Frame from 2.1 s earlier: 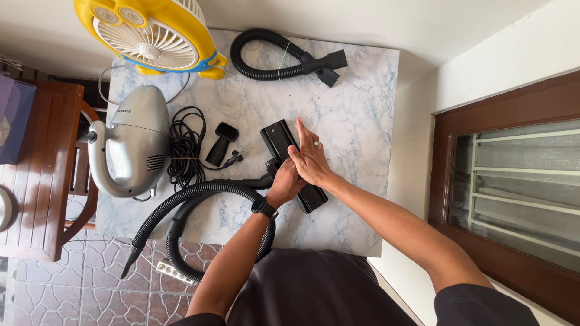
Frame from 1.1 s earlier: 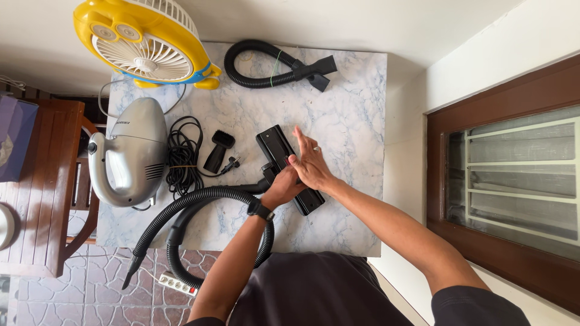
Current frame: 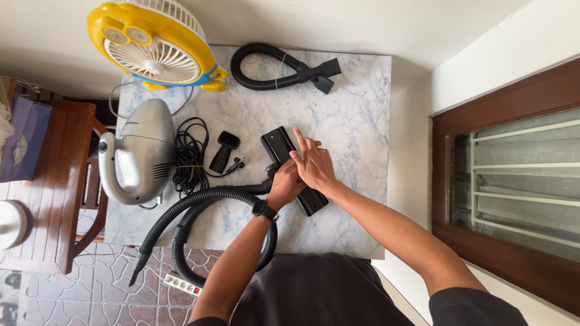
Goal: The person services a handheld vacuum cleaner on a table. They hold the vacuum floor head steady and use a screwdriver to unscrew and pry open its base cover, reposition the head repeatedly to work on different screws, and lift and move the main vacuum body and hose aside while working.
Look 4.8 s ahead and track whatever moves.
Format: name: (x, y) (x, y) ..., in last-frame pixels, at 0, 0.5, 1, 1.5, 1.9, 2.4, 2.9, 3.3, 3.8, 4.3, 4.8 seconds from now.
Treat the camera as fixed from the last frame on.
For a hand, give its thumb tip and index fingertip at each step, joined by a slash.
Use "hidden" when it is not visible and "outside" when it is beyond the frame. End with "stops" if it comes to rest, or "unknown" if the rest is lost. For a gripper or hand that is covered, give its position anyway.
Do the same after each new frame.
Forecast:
black vacuum floor head: (288, 160) (294, 170) (298, 174) (299, 173) (300, 173) (299, 172) (299, 171) (299, 172) (299, 172) (299, 171) (293, 168)
left hand: (310, 183)/(309, 164) (296, 183)/(288, 161) (303, 183)/(294, 169) (304, 183)/(295, 168) (305, 181)/(296, 167) (305, 181)/(295, 167) (304, 181)/(295, 166) (305, 182)/(296, 167) (305, 181)/(295, 167) (304, 179)/(294, 164) (300, 185)/(303, 177)
right hand: (291, 153)/(299, 128) (303, 177)/(309, 187) (319, 185)/(316, 186) (315, 179)/(316, 183) (307, 173)/(311, 169) (324, 153)/(323, 154) (314, 182)/(312, 170) (309, 180)/(314, 171) (316, 180)/(319, 168) (310, 178)/(314, 162) (308, 179)/(311, 160)

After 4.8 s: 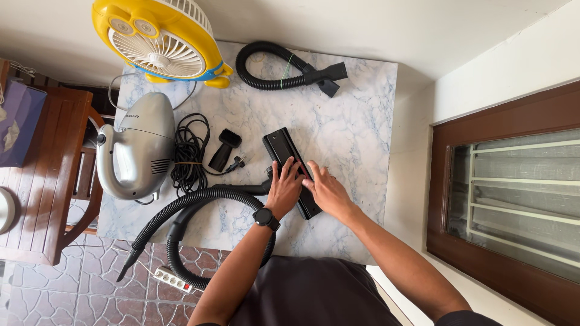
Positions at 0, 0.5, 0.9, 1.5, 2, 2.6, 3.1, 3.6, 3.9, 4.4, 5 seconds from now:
black-handled screwdriver: (309, 181) (313, 186) (315, 191) (316, 195) (317, 195) (316, 195) (331, 194) (331, 193) (335, 193) (336, 193) (329, 200)
left hand: (298, 186)/(301, 178) (303, 187)/(301, 182) (298, 187)/(299, 182) (297, 186)/(299, 184) (297, 186)/(299, 183) (297, 186)/(300, 182) (305, 191)/(301, 190) (305, 189)/(302, 184) (306, 189)/(302, 182) (316, 170)/(314, 172) (289, 172)/(267, 157)
right hand: (306, 181)/(310, 162) (317, 187)/(319, 169) (319, 194)/(323, 179) (316, 195)/(320, 186) (319, 197)/(320, 191) (319, 200)/(318, 195) (336, 200)/(333, 195) (337, 199)/(334, 194) (341, 198)/(338, 194) (343, 198)/(338, 195) (325, 198)/(324, 192)

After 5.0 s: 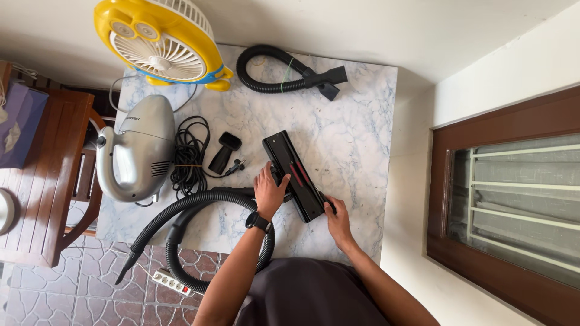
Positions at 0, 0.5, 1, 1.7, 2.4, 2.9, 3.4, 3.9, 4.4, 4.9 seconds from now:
black vacuum floor head: (294, 176) (284, 189) (284, 190) (281, 190) (292, 180) (294, 180) (307, 181) stops
black-handled screwdriver: (329, 203) (316, 216) (314, 190) (302, 196) (303, 196) (305, 195) (319, 201) (321, 197) (322, 196) (326, 198)
long black vacuum hose: (203, 197) (203, 197) (203, 197) (190, 221) (205, 143) (217, 156) (244, 163) stops
silver handheld vacuum body: (140, 149) (140, 149) (140, 149) (140, 149) (140, 149) (140, 149) (111, 149) (132, 150) (137, 146) (145, 155)
left hand: (289, 175)/(267, 160) (279, 185)/(258, 170) (255, 184)/(235, 178) (218, 205)/(207, 207) (235, 151)/(216, 145) (226, 166)/(180, 159) (145, 160)/(81, 134) (172, 153)/(109, 134) (170, 162)/(118, 135) (160, 162)/(118, 147)
right hand: (325, 201)/(324, 195) (313, 218)/(312, 215) (313, 194)/(315, 190) (292, 199)/(305, 190) (293, 198)/(307, 188) (299, 198)/(308, 192) (315, 204)/(327, 193) (316, 199)/(322, 195) (302, 202)/(322, 195) (307, 203)/(325, 195)

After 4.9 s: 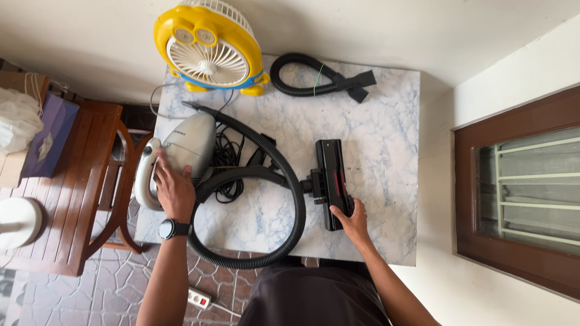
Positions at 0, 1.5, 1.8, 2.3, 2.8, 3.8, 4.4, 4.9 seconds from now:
black vacuum floor head: (332, 184) (331, 183) (327, 184) (321, 184) (317, 185) (322, 191) stops
black-handled screwdriver: (349, 201) (347, 201) (345, 201) (338, 201) (336, 204) (340, 179) stops
left hand: (191, 167)/(154, 152) (180, 154)/(143, 141) (167, 156)/(153, 150) (172, 150)/(136, 133) (273, 163)/(263, 149) (322, 187)/(301, 167) stops
right hand: (331, 207)/(347, 199) (331, 207)/(346, 199) (328, 207)/(345, 198) (331, 203)/(337, 198) (335, 205)/(335, 197) (340, 178)/(339, 182) (341, 176)/(341, 184) (343, 177)/(342, 186)

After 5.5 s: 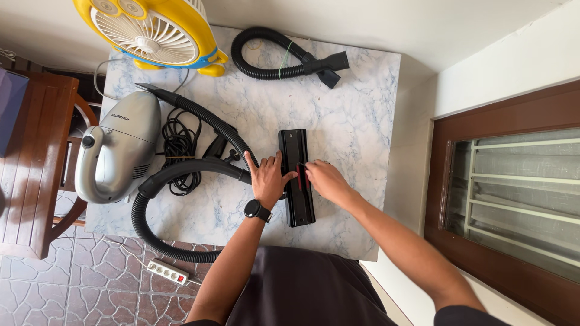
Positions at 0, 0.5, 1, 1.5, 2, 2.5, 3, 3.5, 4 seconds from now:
black-handled screwdriver: (306, 165) (307, 163) hidden hidden hidden (322, 178) (326, 195) (327, 203) (327, 203)
silver handheld vacuum body: (120, 148) (120, 148) (120, 148) (120, 148) (120, 148) (120, 148) (120, 148) (140, 139) (144, 141)
bundled black power cord: (179, 152) (179, 152) (179, 152) (179, 152) (179, 152) (179, 152) (179, 152) (179, 152) (192, 151)
left hand: (297, 175)/(276, 152) (299, 176)/(277, 153) (300, 180)/(279, 157) (299, 177)/(279, 153) (301, 172)/(280, 151) (274, 159)/(265, 147) (204, 185)/(198, 176) (142, 157)/(103, 144) (152, 163)/(138, 160)
right hand: (309, 171)/(311, 172) (307, 163)/(313, 164) (313, 172)/(313, 175) (303, 162)/(304, 158) (313, 158)/(317, 155) (322, 181)/(326, 176) (327, 191)/(331, 186) (223, 145)/(231, 139) (197, 155)/(222, 108)

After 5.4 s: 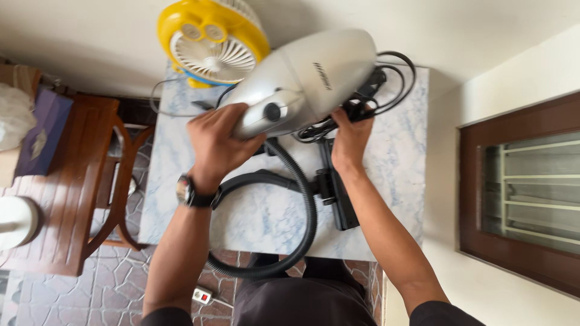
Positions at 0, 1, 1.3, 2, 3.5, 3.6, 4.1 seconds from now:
black vacuum floor head: (337, 188) (337, 188) (337, 188) (337, 188) (322, 187) stops
black-handled screwdriver: (370, 207) (370, 207) (370, 207) (370, 207) (341, 179) (341, 178) (329, 170)
silver handheld vacuum body: (304, 81) (348, 64) (333, 68) stops
left hand: (259, 132)/(247, 110) (318, 50)/(321, 31) (304, 50)/(306, 32) (297, 111)/(292, 92) (319, 197)/(302, 164) stops
right hand: (333, 108)/(349, 99) (352, 130)/(358, 122) (349, 135)/(353, 127) (361, 166)/(363, 159) (329, 179)/(331, 177) (329, 179)/(331, 177) (322, 170)/(330, 171)

